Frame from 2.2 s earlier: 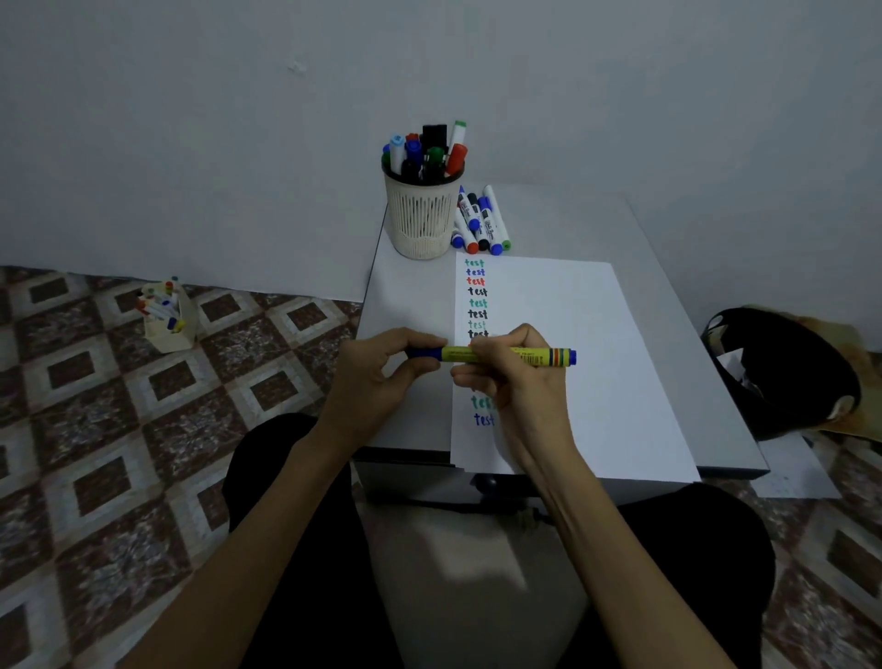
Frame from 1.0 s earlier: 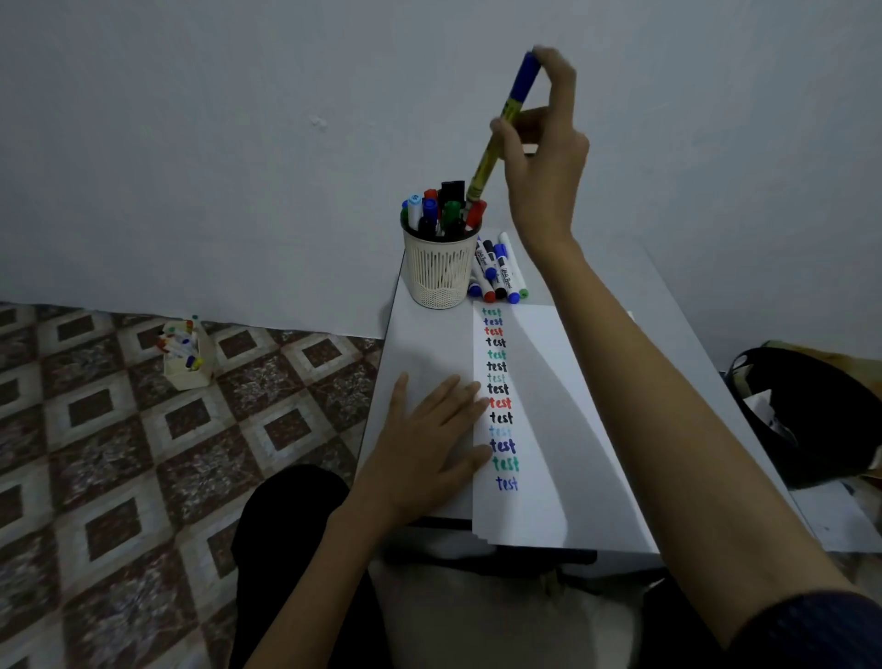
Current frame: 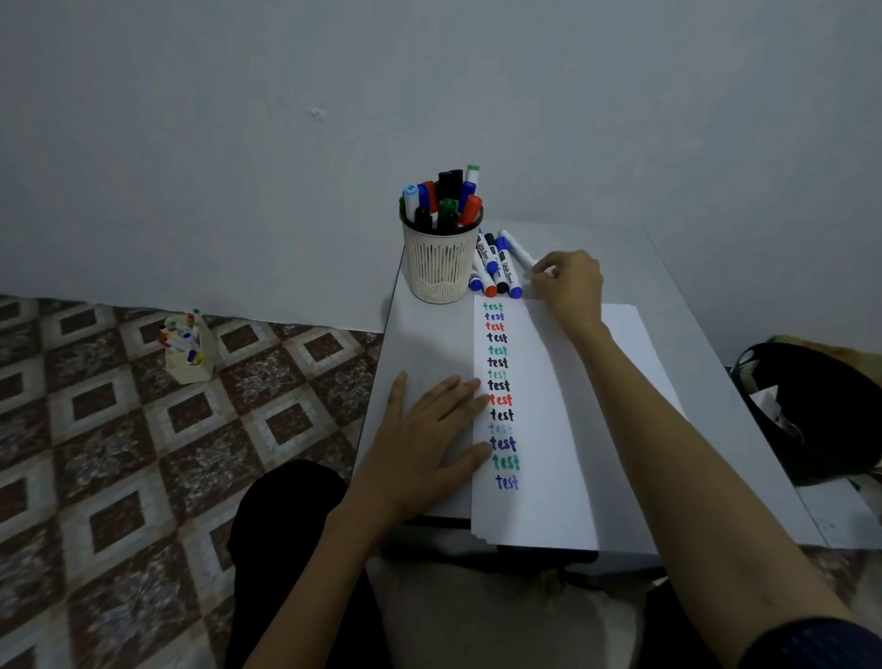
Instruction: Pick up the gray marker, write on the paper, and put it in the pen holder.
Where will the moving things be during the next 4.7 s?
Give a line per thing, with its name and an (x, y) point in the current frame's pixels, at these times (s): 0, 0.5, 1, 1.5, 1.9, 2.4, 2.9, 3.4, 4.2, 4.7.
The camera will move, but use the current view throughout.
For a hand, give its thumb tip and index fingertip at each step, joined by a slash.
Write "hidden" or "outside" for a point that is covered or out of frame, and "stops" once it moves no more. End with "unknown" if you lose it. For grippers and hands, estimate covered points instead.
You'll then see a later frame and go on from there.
pale gray marker with green ends: (525, 257) (554, 330) (514, 383) (589, 396) (608, 463) (594, 459) (596, 462) (596, 460) (601, 460) (606, 460)
left hand: (491, 442)/(489, 387) (479, 413)/(465, 353) (472, 416)/(482, 399) (484, 426)/(482, 387) (494, 454)/(484, 403) (492, 469)/(485, 401) stops
right hand: (537, 275)/(534, 270) (621, 279)/(604, 282) (477, 386)/(478, 386) (530, 371)/(549, 380) (523, 438)/(550, 443) (513, 463)/(545, 472) (516, 462)/(545, 473) (517, 469)/(547, 476) (524, 471)/(554, 478) (530, 464)/(559, 475)

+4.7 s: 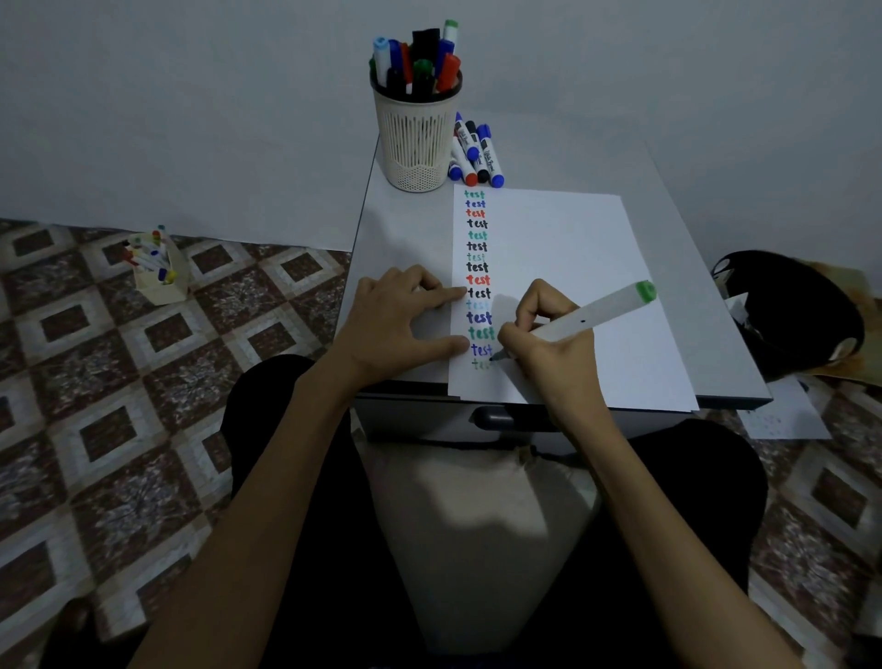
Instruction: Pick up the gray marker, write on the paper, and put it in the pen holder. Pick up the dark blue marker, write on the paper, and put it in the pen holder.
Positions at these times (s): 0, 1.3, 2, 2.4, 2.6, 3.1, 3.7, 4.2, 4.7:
pale gray marker with green ends: (579, 321) (503, 290) (468, 286) (482, 74) outside (442, 54) stops
white marker with dark blue cap: (491, 156) (491, 156) (491, 156) (491, 156) (491, 156) (491, 156) (535, 129) (470, 255) (512, 259)
left hand: (468, 338)/(465, 282) (434, 298)/(437, 278) (440, 294)/(436, 280) (453, 296)/(440, 241) (463, 312)/(458, 263) (465, 313)/(458, 262) (468, 314)/(469, 268) (456, 282)/(464, 280) (487, 293)/(499, 287)
right hand: (506, 331)/(533, 335) (485, 284)/(499, 281) (453, 298)/(451, 275) (467, 72)/outside outside (497, 21)/outside (540, 128)/(543, 115) (461, 251)/(463, 254) (475, 276)/(474, 275)

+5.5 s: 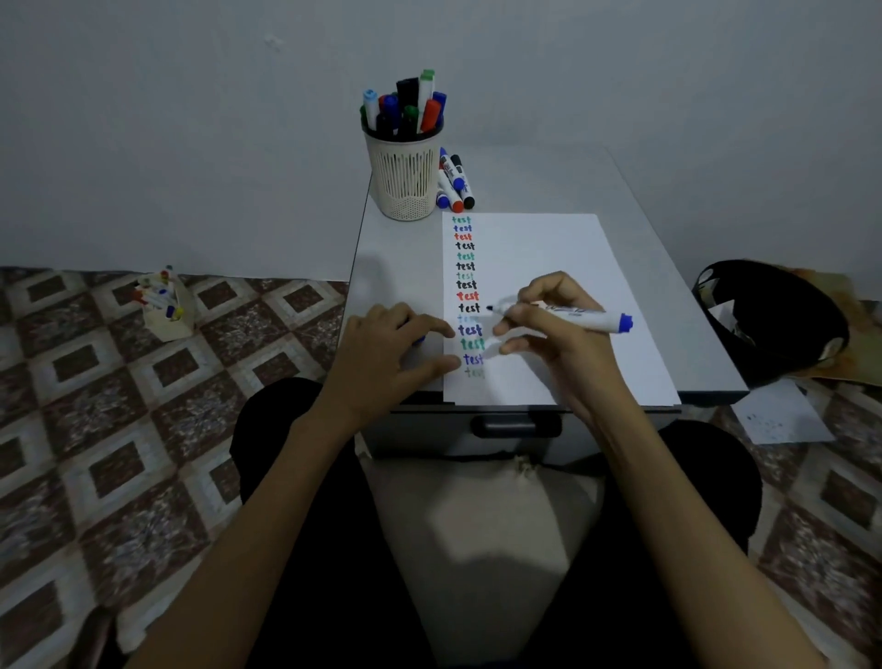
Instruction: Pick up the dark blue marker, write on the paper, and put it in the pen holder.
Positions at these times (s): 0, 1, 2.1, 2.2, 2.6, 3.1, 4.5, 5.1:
white marker with dark blue cap: (565, 317) (531, 341) (534, 345) (532, 343) (538, 343) (560, 327) (473, 319) (461, 260)
left hand: (459, 355)/(452, 334) (462, 364)/(451, 339) (456, 362)/(450, 337) (456, 361)/(450, 336) (455, 361)/(451, 337) (414, 336)/(449, 318) (448, 320)/(451, 303) (441, 273)/(413, 229)
right hand: (510, 313)/(527, 304) (478, 357)/(498, 355) (483, 358)/(506, 359) (484, 360)/(509, 361) (493, 355)/(516, 357) (489, 330)/(526, 335) (471, 331)/(473, 317) (456, 264)/(449, 246)

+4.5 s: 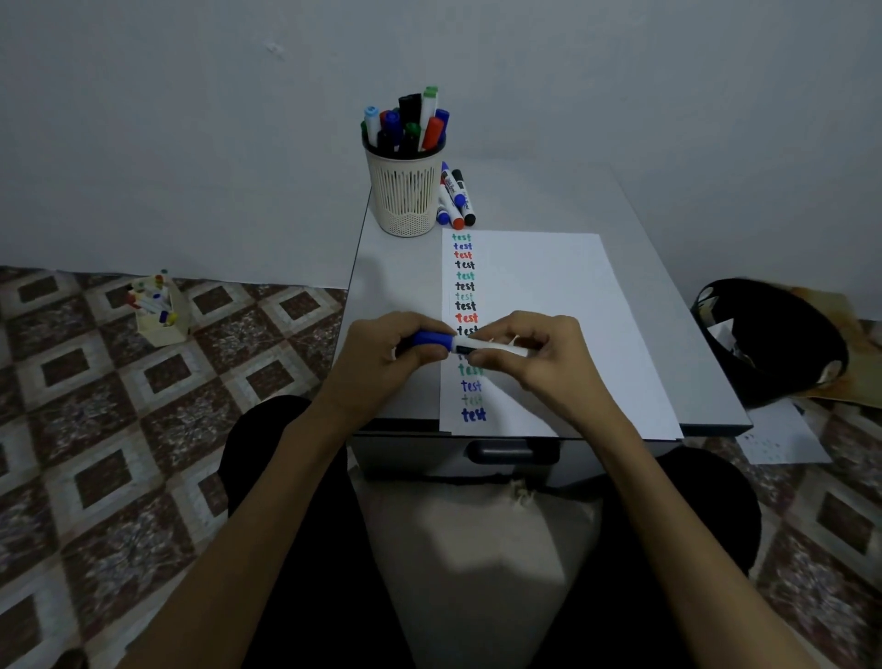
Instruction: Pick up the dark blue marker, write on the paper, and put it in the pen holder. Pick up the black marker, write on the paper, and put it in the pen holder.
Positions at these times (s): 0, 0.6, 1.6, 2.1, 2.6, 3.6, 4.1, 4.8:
white marker with dark blue cap: (473, 345) (462, 284) (416, 64) (405, 122) stops
white marker with black cap: (464, 197) (464, 197) (464, 197) (465, 190) (478, 192) (522, 252) (516, 207) (519, 198)
white paper with colored writing: (543, 327) (543, 327) (543, 327) (543, 327) (545, 343) stops
left hand: (447, 345)/(450, 327) (440, 296)/(412, 249) (481, 365)/(460, 291) (482, 367)/(459, 293) (485, 386)/(459, 307) (515, 276)/(512, 303) (502, 242)/(507, 255) (457, 291)/(464, 282)
right hand: (471, 357)/(472, 342) (456, 286)/(449, 266) (402, 75)/(418, 4) (466, 218)/(464, 198) (484, 210)/(487, 196) (492, 235)/(514, 255) (489, 190)/(507, 205) (479, 216)/(497, 211)

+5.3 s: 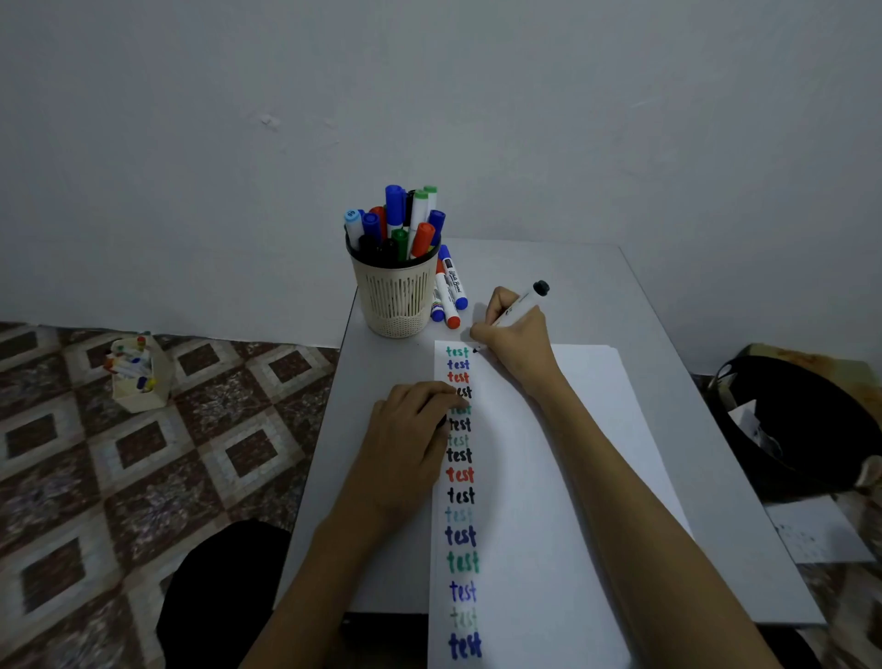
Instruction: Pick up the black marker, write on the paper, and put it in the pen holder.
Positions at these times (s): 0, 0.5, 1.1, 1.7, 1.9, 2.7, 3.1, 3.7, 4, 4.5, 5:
white marker with black cap: (514, 313) (519, 311) (528, 309) (524, 310) (526, 310) (522, 325) (519, 382) (465, 416) (464, 412) (482, 213) (412, 229)
left hand: (449, 419)/(461, 403) (447, 420)/(461, 403) (447, 417)/(458, 399) (448, 416)/(459, 392) (449, 414)/(460, 380) (429, 400)/(422, 377) (437, 414)/(436, 386) (434, 424)/(433, 402) (438, 422)/(433, 397) (447, 419)/(430, 360) (452, 426)/(453, 386)
right hand: (470, 330)/(493, 327) (475, 331)/(499, 327) (484, 328)/(502, 324) (489, 329)/(508, 325) (491, 327)/(507, 324) (506, 329)/(506, 319) (503, 385)/(512, 380) (467, 423)/(459, 423) (462, 416)/(458, 415) (470, 214)/(501, 155) (400, 211)/(406, 205)

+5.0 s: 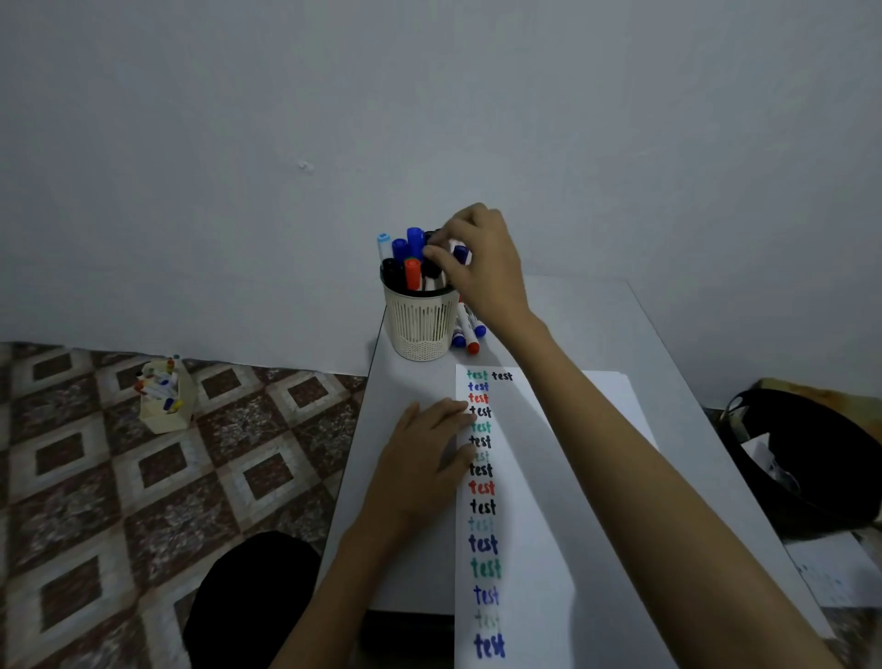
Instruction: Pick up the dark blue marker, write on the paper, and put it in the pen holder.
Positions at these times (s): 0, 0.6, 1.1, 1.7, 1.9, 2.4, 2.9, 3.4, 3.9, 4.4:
white marker with dark blue cap: (474, 320) (479, 310) (540, 303) (481, 390) (484, 390) (579, 342) (550, 340) (535, 348) stops
left hand: (474, 440)/(475, 405) (475, 439)/(473, 405) (475, 440)/(474, 406) (465, 417)/(472, 414) (465, 417)/(468, 411) (469, 433)/(466, 405) (467, 438)/(472, 425) stops
right hand: (430, 246)/(435, 242) (481, 339)/(477, 319) (542, 311)/(547, 302) (471, 389)/(467, 378) (458, 402)/(460, 404) (541, 327)/(558, 334) (504, 357)/(526, 353) (493, 361)/(512, 359) stops

